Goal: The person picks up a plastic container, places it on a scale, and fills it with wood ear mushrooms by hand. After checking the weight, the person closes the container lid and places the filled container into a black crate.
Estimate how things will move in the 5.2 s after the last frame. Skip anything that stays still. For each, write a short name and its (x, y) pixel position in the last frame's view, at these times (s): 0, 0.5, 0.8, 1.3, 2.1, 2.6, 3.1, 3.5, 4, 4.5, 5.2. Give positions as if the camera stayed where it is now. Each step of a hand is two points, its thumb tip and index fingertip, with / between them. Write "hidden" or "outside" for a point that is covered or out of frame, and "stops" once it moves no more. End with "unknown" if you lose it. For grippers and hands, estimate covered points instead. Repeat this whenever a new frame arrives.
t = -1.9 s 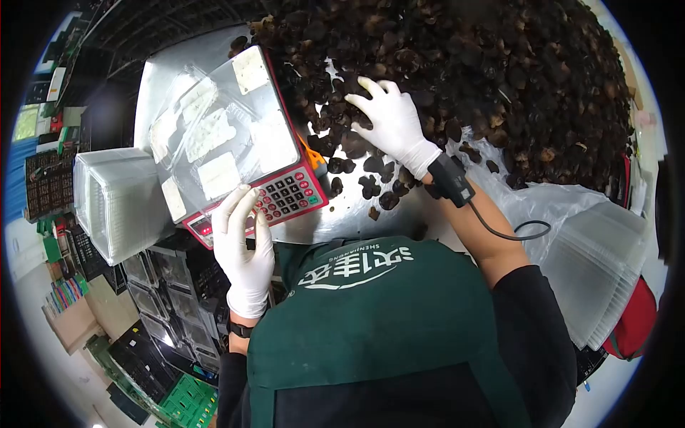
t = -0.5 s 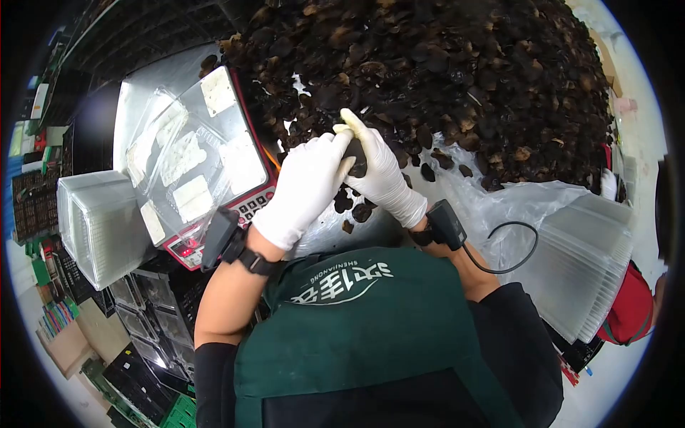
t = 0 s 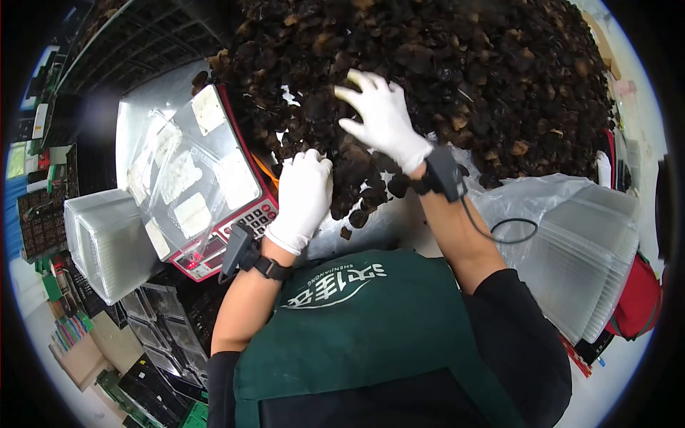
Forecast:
clump of wood ear mushroom: hidden hidden hidden hidden hidden hidden hidden (430, 91) (425, 134) (567, 307) hidden
left hand: (328, 172)/(325, 168) (327, 165)/(325, 131) (329, 164)/(326, 149) (339, 138)/(335, 138) (332, 183)/(352, 159) (328, 200)/(349, 171) (333, 206)/(353, 177) stops
right hand: (345, 121)/(340, 92) (388, 161)/(387, 136) (372, 153)/(367, 131) (402, 117)/(408, 87) (376, 111)/(373, 76) (401, 171)/(389, 140) (412, 168)/(411, 150) (419, 94)/(430, 82) (442, 123)/(417, 130) (554, 244)/(540, 292) (456, 145)/(462, 127)

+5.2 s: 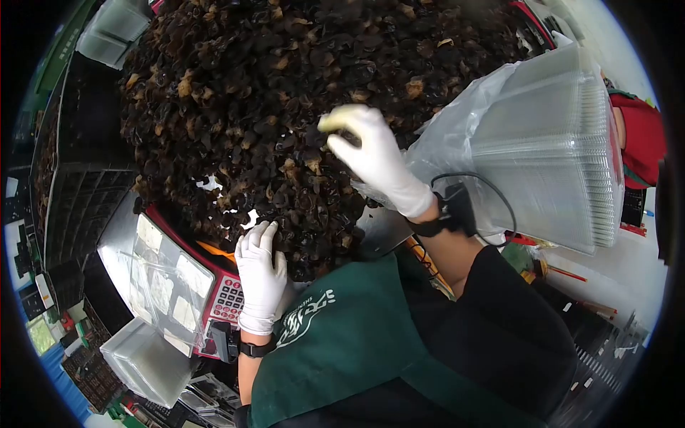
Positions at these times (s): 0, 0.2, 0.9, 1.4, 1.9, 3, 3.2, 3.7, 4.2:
handful of wood ear mushrooms: hidden hidden hidden (295, 224) (265, 194) (172, 303) (172, 303) (172, 295) (167, 311)
handful of wood ear mushrooms: hidden hidden hidden hidden hidden hidden (265, 247) (266, 227) (154, 279)
left hand: (275, 253)/(273, 223) (275, 253)/(274, 223) (275, 256)/(272, 229) (268, 270)/(254, 241) (186, 340)/(167, 332) (187, 332)/(156, 332) (188, 331)/(156, 330) (167, 295)/(162, 294) (145, 321)/(145, 313)
right hand: (332, 138)/(327, 119) (316, 124)/(325, 88) (263, 210)/(254, 196) (311, 244)/(275, 223) (240, 196)/(250, 194) (229, 271)/(190, 257) (281, 257)/(255, 255) (242, 216)/(237, 214) (144, 275)/(141, 271)

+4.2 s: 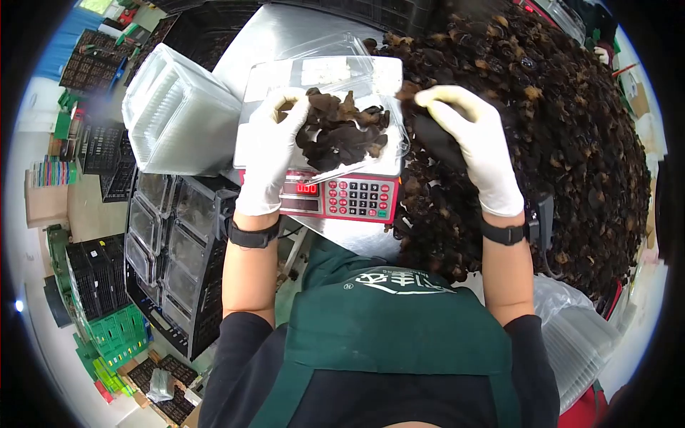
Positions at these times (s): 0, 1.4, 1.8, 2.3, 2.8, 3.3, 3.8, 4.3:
clear plastic clamshell container: (338, 125) (343, 123) (353, 125) (345, 122) stops
handful of wood ear mushrooms: (430, 126) (348, 128) hidden hidden hidden hidden hidden hidden
handful of wood ear mushrooms: hidden hidden hidden (431, 225) (472, 201) (479, 199) (481, 175) (435, 156)
left hand: (306, 102)/(310, 97) (293, 138)/(296, 119) (332, 122)/(331, 116) (255, 212)/(262, 217) (264, 230)/(266, 217) (273, 216)/(279, 198) (277, 202)/(285, 185) (275, 194)/(282, 177)
right hand: (430, 110)/(420, 101) (481, 327)/(485, 308) (457, 278)/(465, 256) (432, 233)/(429, 215) (475, 185)/(477, 175) (496, 179)/(477, 168) (487, 164)/(477, 160) (435, 160)/(439, 144)

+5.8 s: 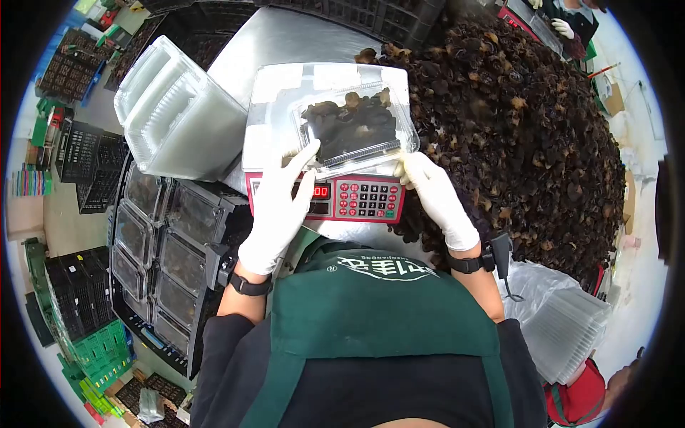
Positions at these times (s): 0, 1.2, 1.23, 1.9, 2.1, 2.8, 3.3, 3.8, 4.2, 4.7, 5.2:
clear plastic clamshell container: (353, 128) (189, 230) (178, 240) (133, 309) (114, 315) hidden hidden hidden hidden hidden hidden
clear plastic clamshell container: hidden hidden hidden hidden hidden (168, 94) (366, 128) (364, 124) (368, 130) (362, 127) (363, 136)
handful of wood ear mushrooms: hidden hidden hidden hidden hidden hidden (460, 209) (465, 168) (443, 122) (357, 135) (354, 137)
left hand: (308, 175)/(315, 143) (155, 265)/(143, 236) (145, 275)/(131, 249) (133, 298)/(126, 300) (108, 252)/(93, 247) (143, 127)/(140, 126) (350, 185)/(358, 159) (325, 173)/(331, 146) (320, 149)/(324, 113) (315, 161)/(327, 107) (316, 159)/(331, 110)
right hand: (409, 161)/(392, 159) (334, 202)/(320, 174) (331, 202)/(318, 176) (373, 199)/(362, 186) (386, 201)/(373, 189) (475, 208)/(476, 192) (446, 221)/(471, 187) (461, 169)/(463, 162) (450, 125)/(441, 120) (409, 170)/(419, 133) (439, 253)/(458, 224)

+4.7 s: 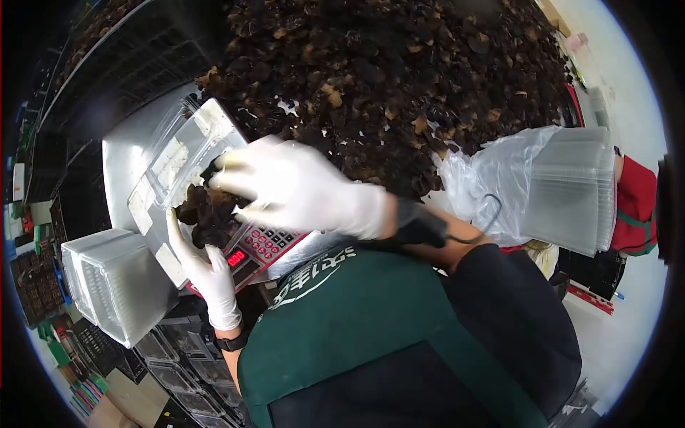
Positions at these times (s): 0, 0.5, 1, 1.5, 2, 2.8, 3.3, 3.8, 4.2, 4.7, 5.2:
clear plastic clamshell container: (209, 193) (217, 197) (210, 198) (210, 198) (216, 188) (198, 206) (190, 201) (190, 206) (190, 206) (215, 181) (199, 199)
handful of wood ear mushrooms: hidden hidden (369, 171) (239, 144) (215, 185) hidden hidden hidden hidden hidden hidden
handful of wood ear mushrooms: hidden hidden hidden hidden hidden (330, 143) (214, 183) (216, 189) hidden hidden hidden
piece of wood ear mushroom: hidden hidden hidden hidden hidden hidden hidden hidden (209, 174) (298, 129) (284, 155)
left hand: (203, 251)/(168, 213) (202, 249)/(173, 210) (182, 260)/(152, 233) (164, 269)/(135, 247) (199, 224)/(183, 195) (144, 266)/(121, 250) (160, 235)/(140, 210) (129, 212)/(108, 191) (131, 183)/(115, 171) (148, 172)/(129, 167) (131, 205)/(116, 184)
right hand: (252, 210)/(228, 175) (384, 212)/(376, 178) (369, 174)/(354, 161) (227, 172)/(204, 160) (249, 169)/(224, 135) (328, 151)/(328, 142) (207, 190)/(208, 165) (266, 120)/(268, 123) (210, 183)/(208, 164) (295, 115)/(285, 114) (260, 149)/(247, 148)

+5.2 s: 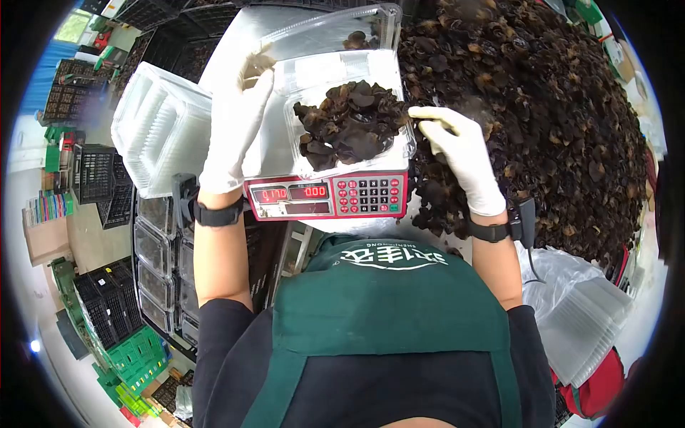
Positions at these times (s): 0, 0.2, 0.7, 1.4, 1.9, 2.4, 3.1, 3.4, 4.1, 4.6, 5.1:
clear plastic clamshell container: (349, 120) (345, 127) (343, 123) (348, 119) (359, 145) (194, 258) hidden hidden hidden hidden hidden
clear plastic clamshell container: hidden hidden hidden hidden hidden hidden (146, 124) (145, 124) (339, 106) (333, 106) (331, 106)
piece of wood ear mushroom: (441, 144) (434, 153) (417, 173) (455, 200) (396, 210) (359, 230) (440, 226) (491, 191) (499, 157) hidden hidden
left hand: (271, 73)/(269, 45) (276, 124)/(288, 83) (291, 164)/(278, 125) (209, 141)/(193, 112) (304, 152)/(287, 126) (172, 282)/(171, 268) (161, 162)/(161, 153) (139, 153)/(137, 149) (326, 170)/(330, 163) (328, 169)/(333, 160) (336, 179)/(339, 161)
right hand: (427, 125)/(414, 115) (401, 129)/(391, 117) (401, 144)/(395, 123) (441, 170)/(427, 161) (380, 181)/(372, 191) (336, 210)/(324, 213) (438, 202)/(422, 201) (487, 182)/(484, 172) (504, 148)/(492, 140) (449, 181)/(464, 134) (450, 139)/(448, 126)

